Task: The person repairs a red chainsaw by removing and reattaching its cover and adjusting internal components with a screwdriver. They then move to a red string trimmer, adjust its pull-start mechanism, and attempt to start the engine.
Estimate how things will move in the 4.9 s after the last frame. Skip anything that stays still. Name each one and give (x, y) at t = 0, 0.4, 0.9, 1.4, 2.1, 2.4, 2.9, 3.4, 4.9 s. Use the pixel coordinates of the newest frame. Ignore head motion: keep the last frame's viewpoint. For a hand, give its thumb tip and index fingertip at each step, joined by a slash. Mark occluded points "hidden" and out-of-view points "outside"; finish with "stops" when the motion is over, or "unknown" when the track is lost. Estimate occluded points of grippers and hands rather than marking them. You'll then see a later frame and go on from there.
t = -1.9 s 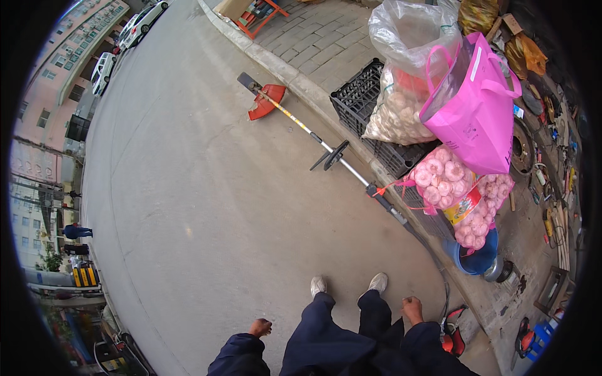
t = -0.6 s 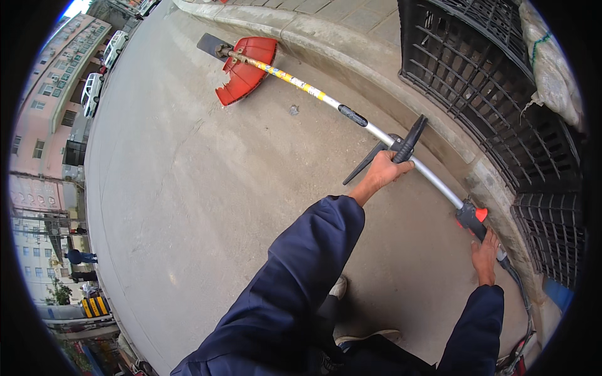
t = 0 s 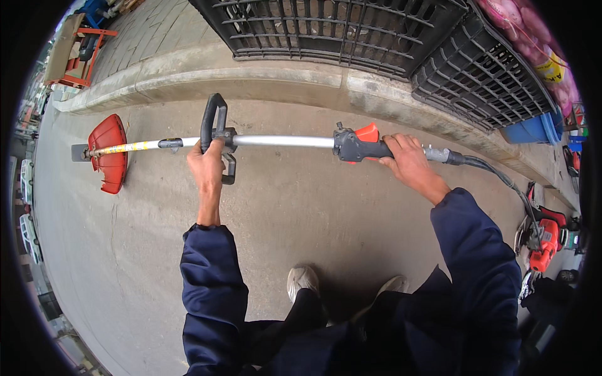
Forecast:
string trimmer shaft with red guard: (246, 140) (252, 177) (252, 161) (286, 150) (290, 150) (257, 155) (256, 143) (253, 132) (255, 141)
left hand: (218, 140)/(222, 145) (225, 157)/(223, 167) (225, 117)/(223, 136) (233, 100)/(228, 114) (228, 103)/(231, 112) (216, 146)/(222, 150) (205, 106)/(206, 122) unknown
right hand: (383, 162)/(386, 141) (360, 198)/(363, 181) (361, 179)/(366, 152) (357, 175)/(364, 140) (360, 163)/(361, 137) (361, 166)/(360, 146) (359, 164)/(360, 141) (359, 161)/(361, 138) (337, 165)/(363, 128)

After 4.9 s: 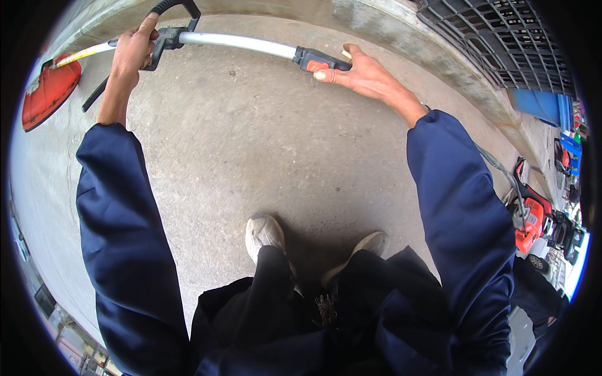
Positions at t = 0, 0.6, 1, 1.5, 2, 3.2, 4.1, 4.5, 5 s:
string trimmer shaft with red guard: (199, 39) (192, 55) (202, 74) (208, 77) (207, 77) (230, 87) stops
red trimmer engine with backpack frame: (530, 222) (530, 222) (530, 222) (530, 222) (530, 222) (530, 222) (530, 222) (530, 222) (525, 210)
left hand: (156, 15)/(155, 36) (152, 54)/(160, 70) (175, 81)/(180, 97) (165, 92)/(187, 113) (137, 85)/(156, 82) (150, 224)/(143, 242) (490, 273)/(496, 282) (536, 218)/(531, 203) (529, 205)/(535, 182)
right hand: (315, 83)/(352, 49) (350, 99)/(345, 66) (349, 95)/(347, 62) (349, 92)/(350, 56) (355, 102)/(354, 77) unknown

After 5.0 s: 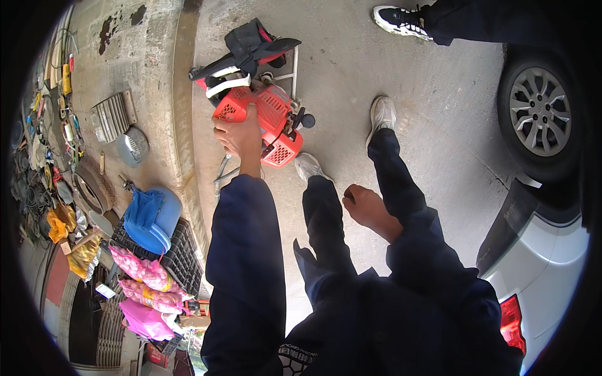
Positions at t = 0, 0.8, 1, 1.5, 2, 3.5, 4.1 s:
left hand: (252, 106)/(210, 120) (235, 115)/(204, 125) (235, 114)/(205, 125) (237, 115)/(206, 126) (240, 115)/(207, 126) (239, 118)/(206, 116) (231, 111)/(206, 109)
right hand: (345, 199)/(349, 196) (343, 146)/(343, 146) (332, 142)/(332, 142) (301, 145)/(302, 144) (301, 127)/(303, 126) (291, 124)/(290, 113) (297, 103)/(293, 97)

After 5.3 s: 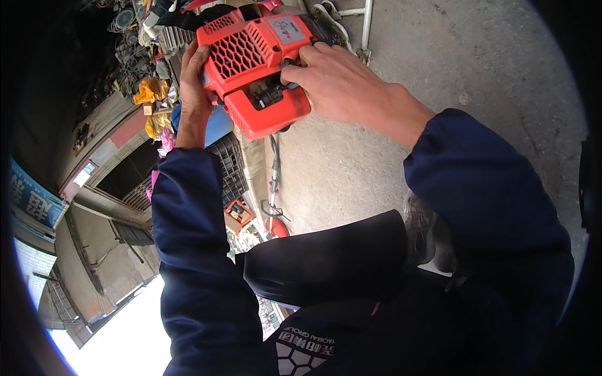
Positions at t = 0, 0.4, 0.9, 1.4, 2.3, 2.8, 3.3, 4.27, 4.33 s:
black pull-start handle: (290, 66) (273, 68) stops
right hand: (315, 87)/(290, 77) (287, 73)/(272, 65) (283, 74)/(267, 66) (281, 73)/(269, 66) (283, 73)/(267, 67) stops

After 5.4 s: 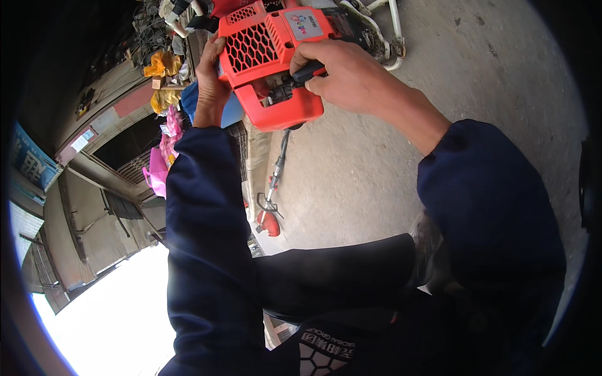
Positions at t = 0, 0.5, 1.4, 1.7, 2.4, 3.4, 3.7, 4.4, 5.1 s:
red trimmer engine with backpack frame: (269, 62) (270, 62) (275, 61) (278, 59) (285, 63) (290, 91) (296, 81) (295, 75) (284, 97)
black pull-start handle: (307, 71) (310, 73) (319, 73) (325, 75) (354, 104) (357, 112) (353, 96) (355, 108) (353, 134)
left hand: (216, 40)/(224, 30) (218, 40)/(226, 29) (221, 39)/(228, 28) (222, 40)/(229, 28) (230, 43)/(226, 25) (238, 56)/(243, 52) (244, 67)/(245, 63) (240, 54)/(244, 44) (236, 65)/(248, 52)
right hand: (318, 79)/(300, 68) (319, 81)/(305, 68) (324, 84)/(312, 69) (327, 86)/(316, 73) (365, 109)/(346, 99) (352, 132)/(355, 115) (314, 139)/(338, 101) (325, 135)/(339, 108) (330, 144)/(343, 133)

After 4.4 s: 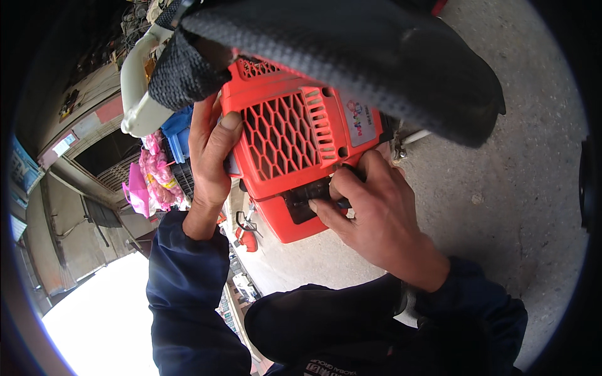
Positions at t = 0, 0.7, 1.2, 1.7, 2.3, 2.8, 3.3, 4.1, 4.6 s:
red trimmer engine with backpack frame: (293, 143) (281, 169) (297, 147) (297, 146) (300, 144) (302, 142) (296, 144) (299, 149) (297, 144)
black pull-start handle: (352, 183) (348, 208) (348, 206) (348, 204) (344, 198) (372, 159) (364, 191) outside (374, 211)
left hand: (234, 119)/(237, 95) (229, 128)/(242, 109) (229, 120)/(235, 106) (233, 114)/(226, 77) (226, 113)/(219, 76) (231, 108)/(227, 74) (272, 120)/(269, 83) (310, 128)/(303, 90) (315, 127)/(311, 97)
right hand: (320, 208)/(337, 184) (325, 216)/(338, 206) (314, 219)/(336, 197) (327, 210)/(339, 198) (316, 214)/(339, 194) (339, 182)/(351, 173) (337, 186)/(357, 181) outside (372, 207)/(362, 229)

